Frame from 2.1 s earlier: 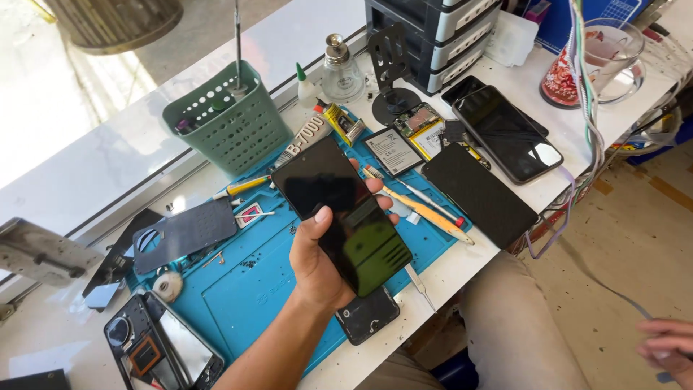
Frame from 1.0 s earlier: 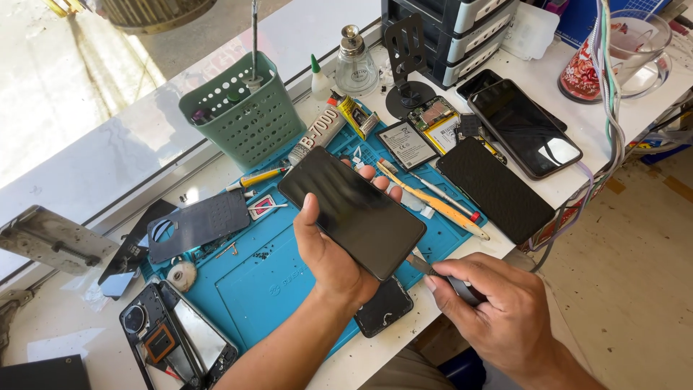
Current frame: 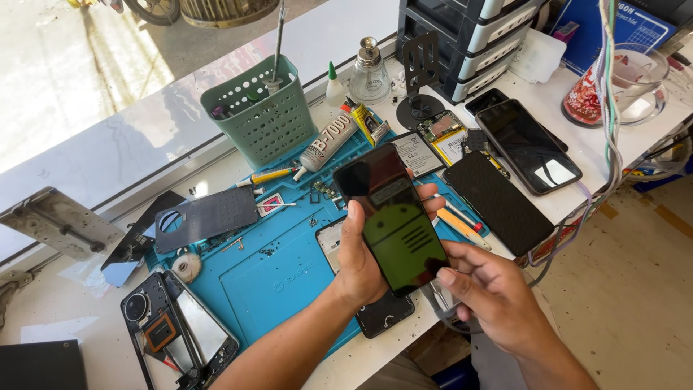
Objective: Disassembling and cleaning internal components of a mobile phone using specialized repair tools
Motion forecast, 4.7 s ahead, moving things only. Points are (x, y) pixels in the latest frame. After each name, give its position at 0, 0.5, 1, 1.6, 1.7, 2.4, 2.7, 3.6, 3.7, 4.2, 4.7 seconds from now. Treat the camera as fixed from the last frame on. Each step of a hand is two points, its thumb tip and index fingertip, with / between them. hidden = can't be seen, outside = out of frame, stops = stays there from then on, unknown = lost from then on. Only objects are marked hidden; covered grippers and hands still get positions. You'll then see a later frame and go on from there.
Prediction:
black smartphone with stickered back: (391, 219) (454, 195) (451, 193) (440, 187) (440, 187) (443, 189) (443, 189) (452, 192) (457, 195) (460, 199) (462, 201)
grey charging cable: (442, 300) (489, 277) (480, 278) (480, 275) (482, 276) (484, 278) (485, 279) (484, 283) (479, 285) (476, 290) (476, 292)
left hand: (352, 205)/(411, 174) (395, 216)/(412, 181) (436, 235)/(441, 205) (429, 229)/(432, 199) (429, 229)/(432, 199) (432, 232)/(433, 199) (432, 233)/(433, 200) (437, 236)/(446, 202) (437, 239)/(441, 198) (433, 238)/(436, 202) (434, 241)/(440, 209)
right hand: (441, 277)/(431, 245) (498, 243)/(488, 220) (492, 243)/(479, 217) (486, 240)/(474, 218) (487, 239)/(475, 218) (490, 242)/(479, 220) (492, 242)/(479, 220) (471, 258)/(477, 216) (470, 253)/(475, 226) (474, 259)/(474, 230) (489, 238)/(480, 238)

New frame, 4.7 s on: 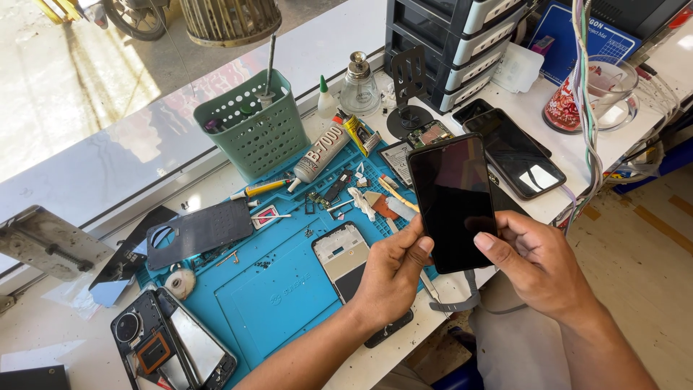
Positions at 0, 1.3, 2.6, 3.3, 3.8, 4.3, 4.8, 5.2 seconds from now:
black smartphone with stickered back: (454, 203) (483, 233) (495, 236) (496, 237) (499, 238) (501, 235) stops
grey charging cable: (472, 290) (503, 321) (508, 326) (510, 326) stops
left hand: (429, 243)/(434, 211) (446, 255)/(441, 221) (457, 277)/(448, 222) (467, 286)/(452, 221) (471, 289)/(455, 222) (474, 289)/(455, 220) (495, 331)/(493, 275) (494, 332)/(492, 271)
right hand: (481, 238)/(473, 238) (523, 215)/(454, 223) (538, 226)/(480, 215) (542, 229)/(486, 217) (544, 230)/(475, 224) (546, 227)/(476, 221) (550, 224)/(472, 217) (548, 226)/(485, 214)

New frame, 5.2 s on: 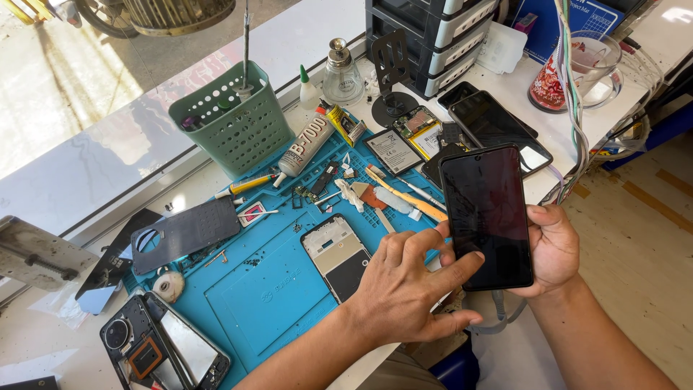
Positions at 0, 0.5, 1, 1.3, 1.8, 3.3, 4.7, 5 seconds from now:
black smartphone with stickered back: (487, 218) (488, 218) (490, 223) (493, 222) (502, 208) (537, 187) (396, 25) (390, 30)
grey charging cable: (500, 308) (500, 307) (501, 310) (503, 308) (498, 294) (520, 282) (401, 106) (401, 106)
left hand: (481, 320)/(477, 259) (483, 333)/(483, 279) (484, 341)/(485, 291) (495, 363)/(498, 322) (492, 366)/(513, 310) (483, 371)/(515, 299) (501, 371)/(523, 313) (504, 378)/(523, 315)
right hand: (532, 210)/(469, 201) (533, 208)/(457, 201) (535, 213)/(460, 202) (542, 214)/(458, 209) (550, 203)/(466, 192) (582, 187)/(502, 145) (369, 54)/outside (379, 56)/(422, 2)

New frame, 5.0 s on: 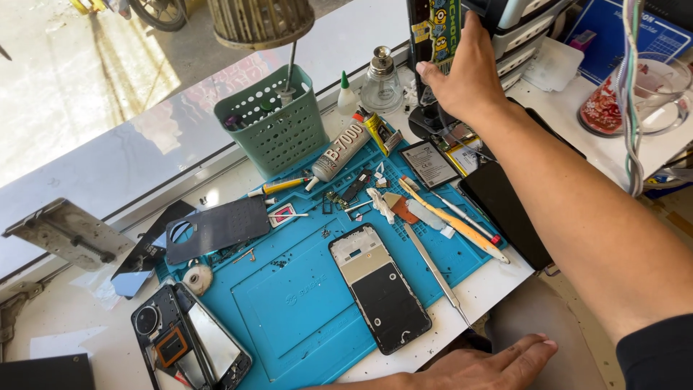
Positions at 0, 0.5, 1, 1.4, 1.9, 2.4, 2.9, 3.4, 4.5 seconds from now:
black smartphone with stickered back: (436, 38) (424, 75) stops
bare phone midframe with black and silver panel: (379, 288) (379, 288) (379, 288) (379, 288) (347, 283) (350, 280) (338, 266) (332, 271) (246, 251)
metal tweezers: (436, 273) (436, 273) (436, 273) (436, 273) (436, 273) (436, 273) (436, 273) (436, 273) (422, 261)
left hand: outside/(556, 343) outside/(560, 345) (461, 290)/(466, 266) (345, 236)/(327, 230) (342, 239)/(328, 243) (345, 236)/(332, 235) (333, 236)/(328, 228) (318, 228)/(352, 217) (224, 217)/(285, 190)
right hand: (422, 63)/(472, 11) (531, 127)/(529, 115) (566, 274)/(563, 263) (448, 317)/(439, 295) (399, 333)/(398, 292) (387, 353)/(395, 293) (372, 340)/(388, 297) (370, 333)/(380, 291) (444, 290)/(447, 268)

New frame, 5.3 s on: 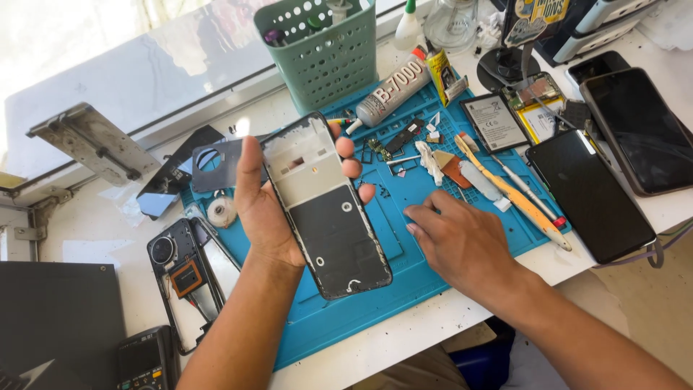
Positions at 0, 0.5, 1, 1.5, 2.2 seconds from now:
bare phone midframe with black and silver panel: (326, 206) (315, 208) (343, 233) (403, 210) (407, 234)
left hand: (249, 138)/(336, 128) (265, 133)/(346, 131) (358, 173)/(337, 178) (334, 155)/(378, 157) (388, 186)/(382, 167)
right hand: (415, 227)/(409, 216) (395, 201)/(406, 204) (399, 189)/(394, 185) (439, 240)/(429, 223) (447, 263)/(436, 252)

